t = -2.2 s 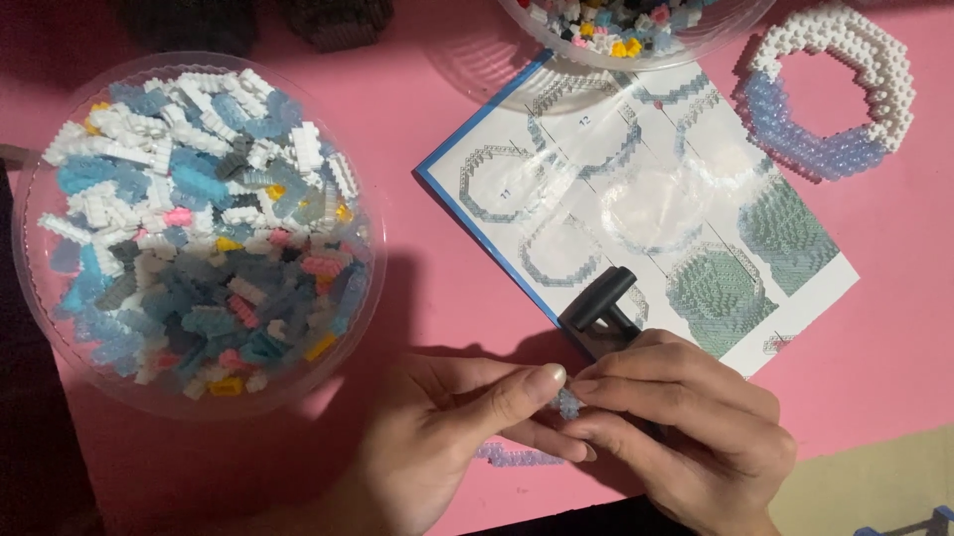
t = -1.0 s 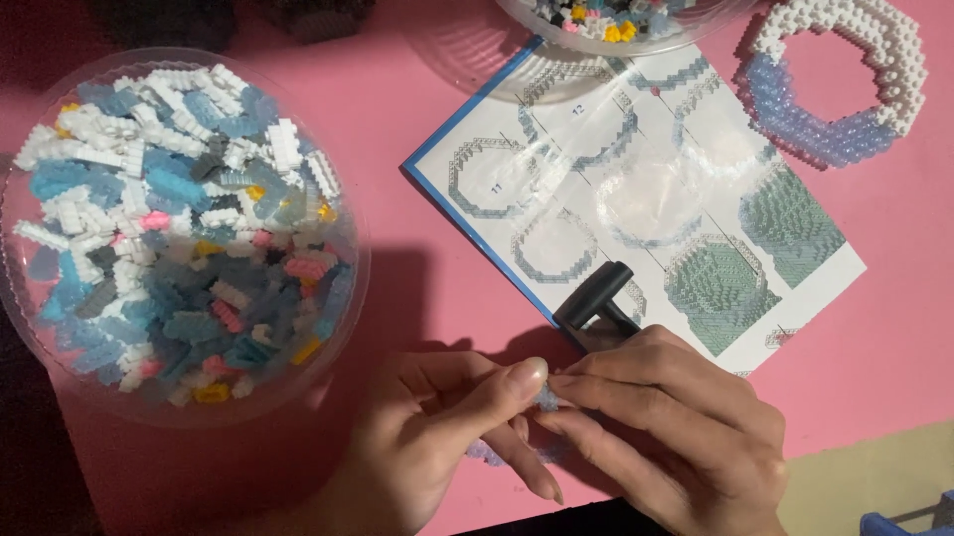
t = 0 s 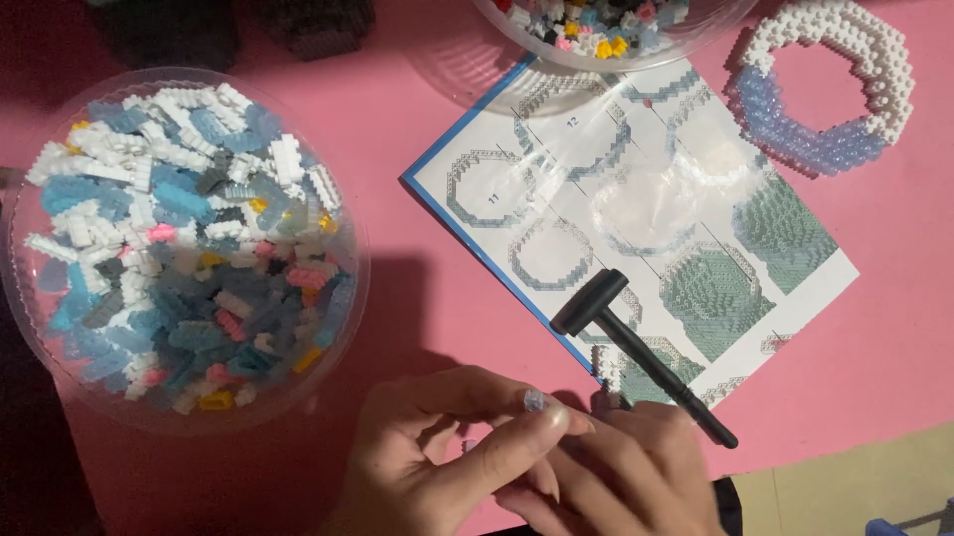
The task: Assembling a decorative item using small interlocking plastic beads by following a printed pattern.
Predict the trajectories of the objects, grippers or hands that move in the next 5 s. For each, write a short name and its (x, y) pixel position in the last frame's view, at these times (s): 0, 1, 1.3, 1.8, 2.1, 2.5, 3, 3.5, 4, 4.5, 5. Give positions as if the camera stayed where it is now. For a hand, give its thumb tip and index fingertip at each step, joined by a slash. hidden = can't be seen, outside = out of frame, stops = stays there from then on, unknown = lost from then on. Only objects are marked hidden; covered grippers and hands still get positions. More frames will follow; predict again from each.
curved blue and white bead strip: (608, 372) (584, 405) (579, 397) (566, 375) (579, 381) (581, 374) (561, 367) (557, 359) (562, 369) (563, 380) (560, 378)
small translucent blue bead piece: (535, 400) (525, 362) (532, 367) (532, 365) (530, 364) (529, 352) (532, 356) (539, 354) (535, 357) stops
left hand: (555, 416)/(554, 438) (535, 381)/(543, 391) (542, 387)/(542, 402) (547, 379)/(555, 391) (540, 369)/(562, 375) (533, 361)/(566, 369) (540, 367)/(567, 386) (549, 366)/(568, 393) (543, 366)/(566, 386) (542, 369)/(569, 383) (545, 373)/(567, 398)
right hand: (502, 464)/(531, 431) (619, 403)/(598, 392) (618, 422)/(610, 394) (583, 396)/(591, 379) (586, 384)/(596, 370) (586, 385)/(610, 372) (586, 390)/(573, 362) (614, 417)/(572, 363) (620, 428)/(576, 374) (601, 414)/(579, 388) (609, 418)/(573, 384)

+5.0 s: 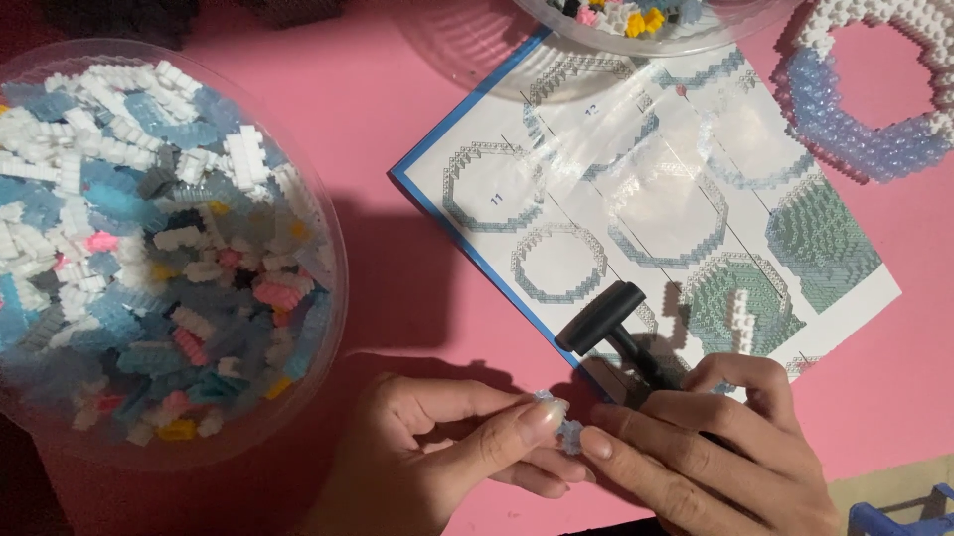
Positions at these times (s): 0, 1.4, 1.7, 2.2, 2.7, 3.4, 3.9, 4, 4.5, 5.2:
curved blue and white bead strip: (571, 436) (572, 437) (566, 430) (577, 436) (593, 443) (589, 437) (599, 469) (595, 474) (612, 498) (706, 498)
small translucent blue bead piece: (543, 398) (544, 403) (541, 398) (544, 399) (545, 400) (553, 414) (546, 421) (546, 426) (556, 455) (571, 467)
left hand: (552, 413)/(575, 437) (549, 420)/(575, 434) (548, 411)/(575, 437) (550, 414)/(580, 432) (555, 418)/(583, 432) (574, 435)/(575, 426) (567, 448)/(562, 481) (571, 455)/(569, 492) (535, 423)/(568, 514) (557, 441)/(571, 486)
right hand: (624, 477)/(584, 429) (630, 472)/(581, 428) (605, 457)/(576, 416) (599, 439)/(598, 424) (568, 480)/(588, 406) (606, 437)/(605, 421) (553, 412)/(611, 454) (559, 425)/(626, 470) (612, 471)/(676, 522) (615, 450)/outside

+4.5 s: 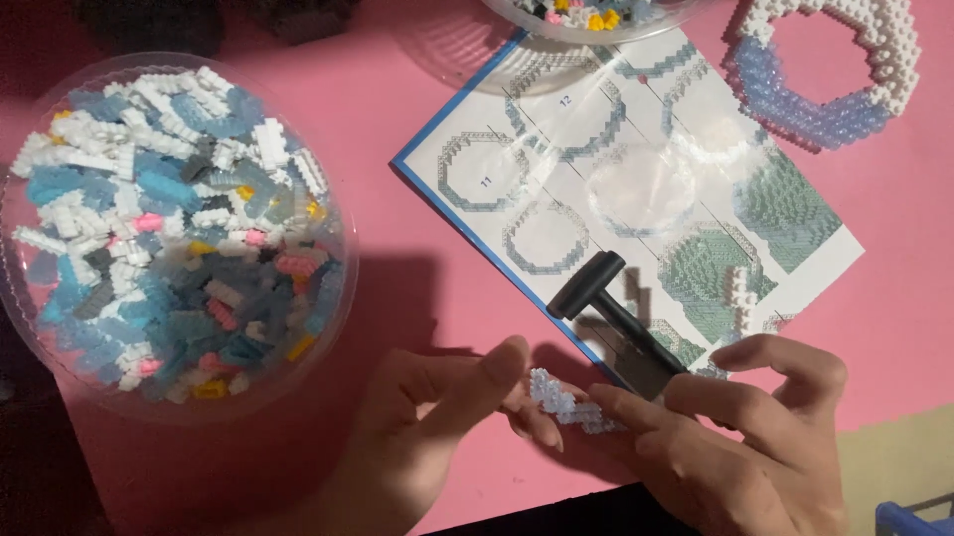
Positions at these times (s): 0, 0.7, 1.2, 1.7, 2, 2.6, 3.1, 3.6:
curved blue and white bead strip: (593, 418) (678, 415) (675, 416) (629, 425) (704, 442) (688, 404) (674, 367) (673, 358)
small translucent blue bead piece: (543, 386) (557, 397) (541, 387) (541, 380) (549, 393) (542, 358) (536, 343) (536, 335)
left hand: (520, 349)/(556, 437) (543, 372)/(559, 417) (573, 411)/(540, 453) (570, 405)/(568, 437) (580, 426)/(580, 430) (565, 384)/(563, 407) (555, 373)/(558, 366) (553, 352)/(558, 365)
right hand: (596, 402)/(652, 437) (599, 389)/(648, 460) (585, 384)/(639, 452) (560, 419)/(616, 403) (776, 447)/(836, 380) (772, 378)/(813, 319) (742, 332)/(779, 291) (731, 328)/(782, 275)

